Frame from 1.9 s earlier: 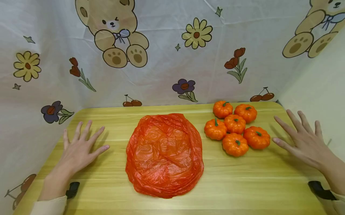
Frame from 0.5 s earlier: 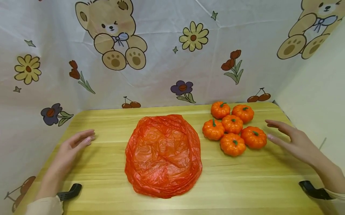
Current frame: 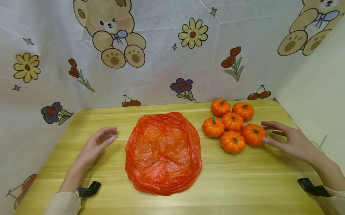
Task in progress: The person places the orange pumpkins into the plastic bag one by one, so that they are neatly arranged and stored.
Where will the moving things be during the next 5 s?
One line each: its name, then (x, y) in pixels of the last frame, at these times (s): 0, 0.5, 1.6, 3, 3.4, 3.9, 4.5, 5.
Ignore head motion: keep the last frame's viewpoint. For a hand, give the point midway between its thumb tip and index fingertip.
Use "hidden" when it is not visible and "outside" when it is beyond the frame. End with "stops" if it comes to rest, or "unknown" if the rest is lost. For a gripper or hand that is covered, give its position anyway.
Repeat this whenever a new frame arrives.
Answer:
small orange pumpkin: (254, 135) (254, 135) (254, 135) (257, 116) (247, 111) (224, 110) (196, 111) (179, 112)
left hand: (116, 133) (136, 135) (138, 142) stops
right hand: (265, 131) (263, 134) (262, 136) (266, 119) (256, 115) (232, 112) (203, 112) (186, 114)

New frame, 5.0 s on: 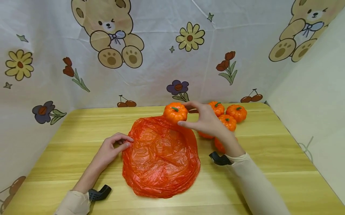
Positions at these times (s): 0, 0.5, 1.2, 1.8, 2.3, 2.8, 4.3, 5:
small orange pumpkin: (176, 113) (156, 115) (147, 129) (147, 133) stops
right hand: (182, 115) (163, 117) (153, 131) (153, 134) (154, 129) (156, 124) (236, 122) (238, 132)

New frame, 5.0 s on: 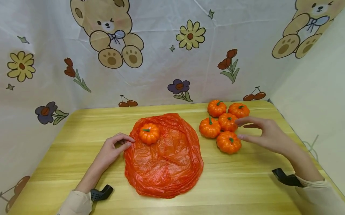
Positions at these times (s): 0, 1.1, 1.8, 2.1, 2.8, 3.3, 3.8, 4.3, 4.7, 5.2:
small orange pumpkin: (229, 142) (227, 149) (228, 140) (221, 139) (176, 142) (149, 142) (140, 146) (140, 155) stops
right hand: (240, 131) (230, 148) (232, 141) (224, 139) (178, 143) (152, 143) (142, 147) (141, 155) (142, 155) (143, 151)

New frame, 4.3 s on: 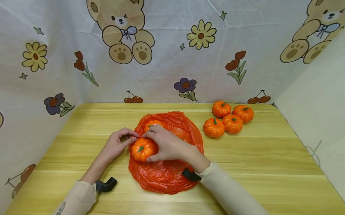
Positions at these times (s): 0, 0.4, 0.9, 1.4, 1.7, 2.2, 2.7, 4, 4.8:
right hand: (146, 150) (147, 150) (148, 146) (159, 136) (175, 128) (207, 119) (238, 119) (236, 127) (237, 123)

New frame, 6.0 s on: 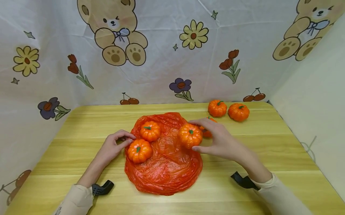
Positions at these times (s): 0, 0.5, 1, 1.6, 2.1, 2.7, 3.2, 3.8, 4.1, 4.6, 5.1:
small orange pumpkin: (190, 136) (166, 151) (159, 160) (154, 169) stops
right hand: (193, 137) (168, 151) (161, 162) (156, 169) (155, 169) (166, 148) (190, 127) (219, 117) (220, 119) (213, 127) (212, 128)

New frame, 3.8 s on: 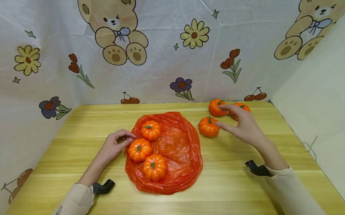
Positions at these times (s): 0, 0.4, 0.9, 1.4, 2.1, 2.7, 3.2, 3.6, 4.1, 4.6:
small orange pumpkin: (209, 127) (209, 127) (209, 126) (208, 127) (207, 123) (179, 131) (164, 137) (164, 142) stops
right hand: (220, 116) (221, 118) (213, 126) (213, 127) (211, 124) (182, 131) (168, 138) (166, 143) (166, 146) (168, 143)

